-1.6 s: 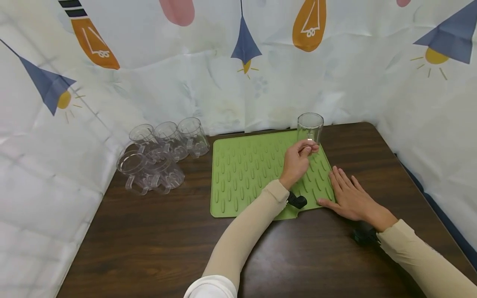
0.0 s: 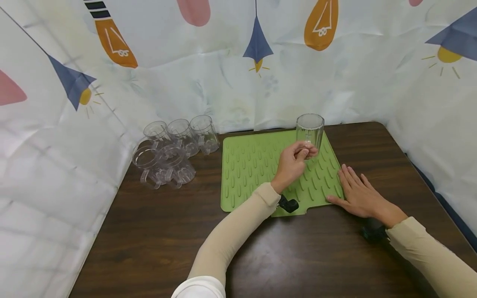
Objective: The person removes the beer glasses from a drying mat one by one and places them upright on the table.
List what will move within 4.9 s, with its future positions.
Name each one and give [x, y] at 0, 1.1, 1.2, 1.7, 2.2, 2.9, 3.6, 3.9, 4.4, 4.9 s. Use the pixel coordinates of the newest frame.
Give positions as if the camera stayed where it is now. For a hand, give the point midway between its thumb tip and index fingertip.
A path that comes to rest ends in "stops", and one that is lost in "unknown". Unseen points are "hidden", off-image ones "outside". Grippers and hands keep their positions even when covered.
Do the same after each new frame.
clear glass beer mug: [309, 133] [290, 137] [289, 137] [282, 138] [273, 136] [268, 136] [267, 138] [266, 138] [265, 140] [269, 142]
left hand: [306, 148] [284, 155] [282, 155] [274, 154] [266, 153] [255, 160] [257, 158] [259, 158] [258, 160] [262, 162]

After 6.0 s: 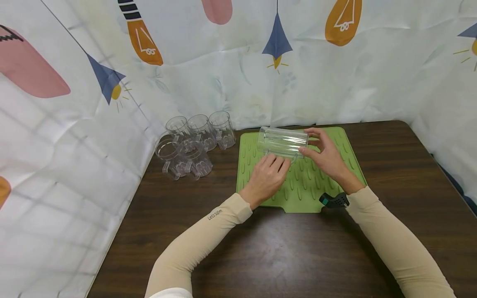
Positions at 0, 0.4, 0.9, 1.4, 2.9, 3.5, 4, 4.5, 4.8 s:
clear glass beer mug: [284, 142] [285, 141] [288, 138] [289, 136] [289, 131] [288, 130] stops
left hand: [280, 162] [283, 162] [280, 156] [264, 145] [266, 145] [261, 143] stops
right hand: [297, 139] [298, 139] [302, 135] [304, 131] [306, 129] [304, 129] [304, 129] [304, 126] [311, 125]

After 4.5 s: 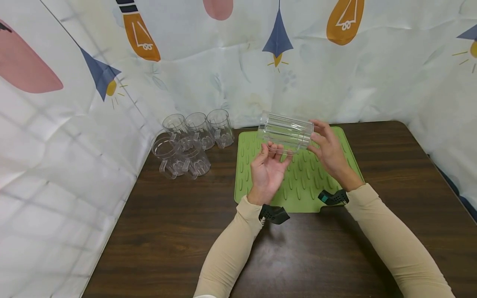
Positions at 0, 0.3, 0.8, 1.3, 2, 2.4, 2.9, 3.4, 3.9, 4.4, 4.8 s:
clear glass beer mug: [286, 131] [286, 131] [285, 128] [282, 130] [273, 136] [265, 139] [254, 140] [243, 144] [232, 148] [224, 150] [219, 152]
left hand: [260, 143] [261, 143] [266, 142] [268, 143] [264, 150] [256, 153] [246, 154] [234, 157] [222, 159] [215, 163] [212, 165]
right hand: [305, 126] [312, 125] [323, 128] [327, 137] [327, 155] [331, 165] [333, 175] unknown

